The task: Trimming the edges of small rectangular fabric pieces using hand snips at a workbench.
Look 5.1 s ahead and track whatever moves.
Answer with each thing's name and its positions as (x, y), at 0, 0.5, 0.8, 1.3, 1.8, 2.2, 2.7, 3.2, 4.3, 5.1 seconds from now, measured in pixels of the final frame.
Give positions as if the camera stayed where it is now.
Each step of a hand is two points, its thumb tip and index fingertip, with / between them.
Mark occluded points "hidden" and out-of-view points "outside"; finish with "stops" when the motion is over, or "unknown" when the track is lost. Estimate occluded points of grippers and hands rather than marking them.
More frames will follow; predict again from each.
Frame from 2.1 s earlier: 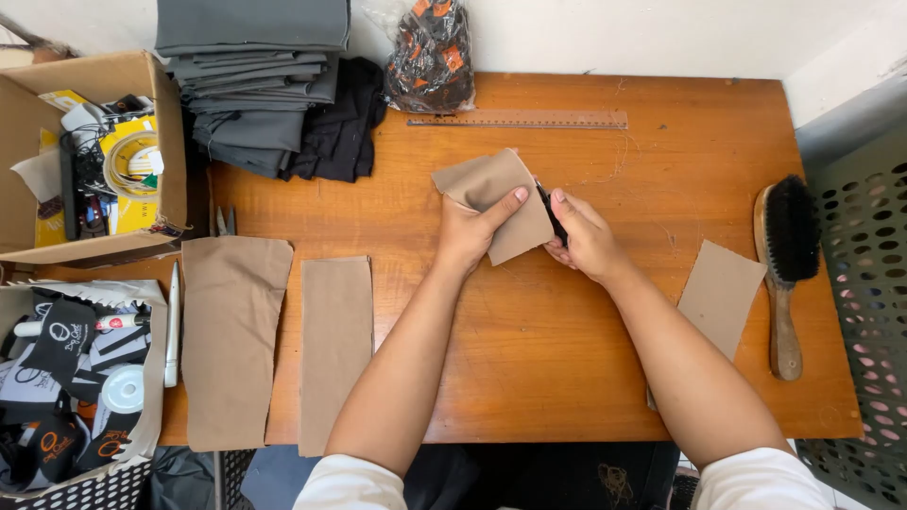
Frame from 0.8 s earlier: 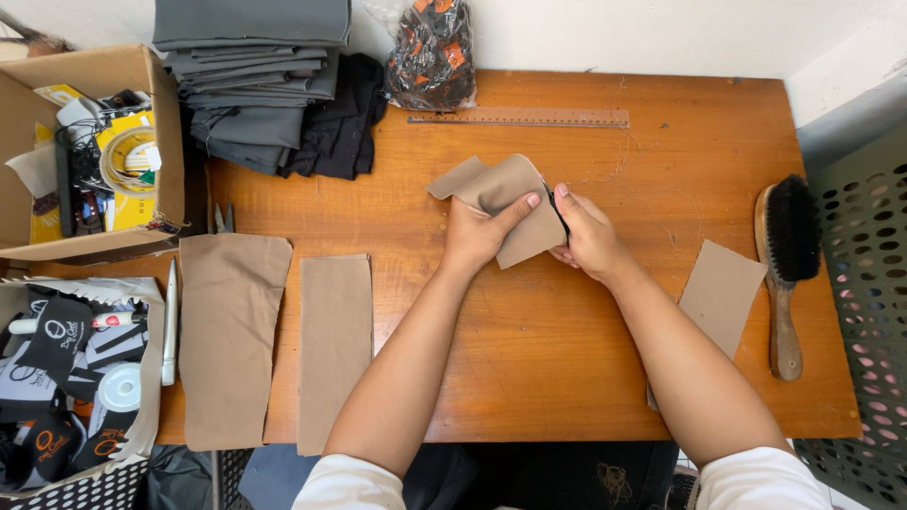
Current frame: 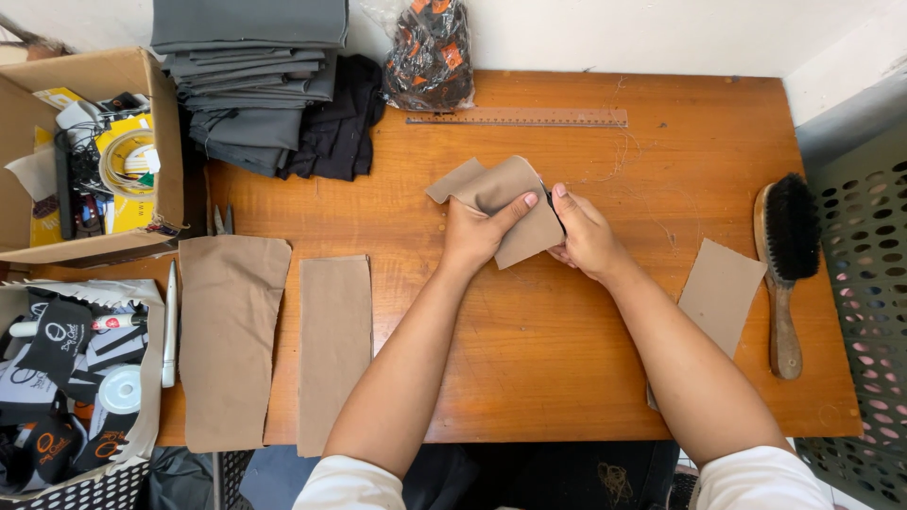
left hand: (541, 198)/(526, 183) (543, 197)/(530, 183) (542, 199)/(528, 186) (544, 194)/(533, 178) (545, 198)/(534, 173) (540, 204)/(531, 184) (546, 200)/(538, 173) (548, 200)/(540, 174) (548, 204)/(540, 166) (557, 209)/(538, 178)

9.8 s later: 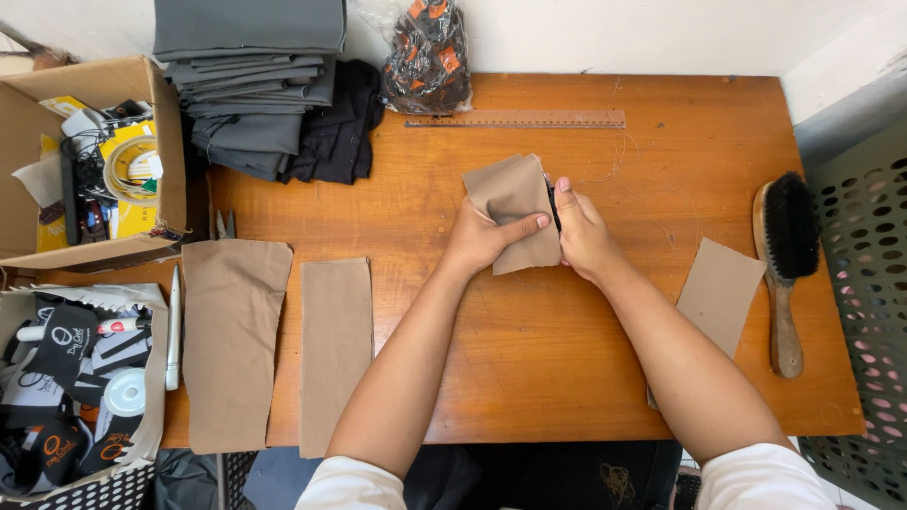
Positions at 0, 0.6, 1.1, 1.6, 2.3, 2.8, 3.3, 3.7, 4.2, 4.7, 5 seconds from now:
small tan fabric piece: (516, 207) (510, 191) (491, 191) (507, 200) (509, 214) (504, 217) (502, 210) (503, 215) stops
black thread snips: (556, 211) (582, 193) (577, 212) (562, 216) (553, 213) (550, 214) stops
left hand: (561, 218)/(542, 185) (528, 171)/(513, 152) (479, 164)/(481, 149) (538, 197)/(509, 162) (527, 191)/(507, 172) (546, 198)/(523, 187) (525, 191)/(496, 176) (529, 194)/(501, 178) stops
right hand: (564, 177)/(536, 222) (540, 197)/(568, 200) (565, 197)/(565, 212) (556, 190)/(532, 217) (557, 191)/(522, 215) (551, 188)/(513, 214) (553, 182)/(530, 214) (541, 194)/(519, 219) (542, 198)/(531, 233) (541, 198)/(536, 236) (542, 194)/(534, 226)

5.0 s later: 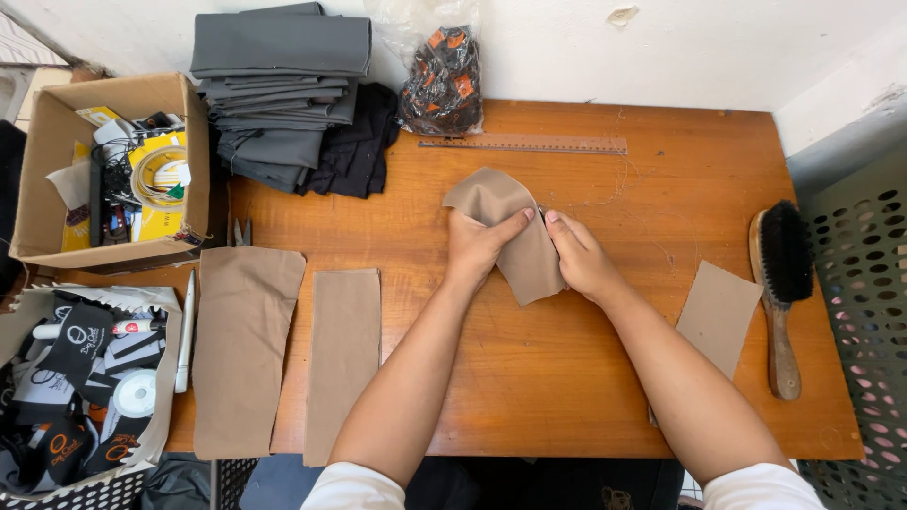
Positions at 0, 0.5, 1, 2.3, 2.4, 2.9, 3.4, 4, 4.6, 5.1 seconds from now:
right hand: (550, 212)/(542, 242) (547, 206)/(535, 239) (548, 207)/(532, 237) (551, 213)/(537, 244) (548, 212)/(535, 242) (550, 211)/(531, 240) (551, 210)/(529, 233) (549, 207)/(523, 231) (557, 213)/(527, 231) (560, 212)/(533, 235)

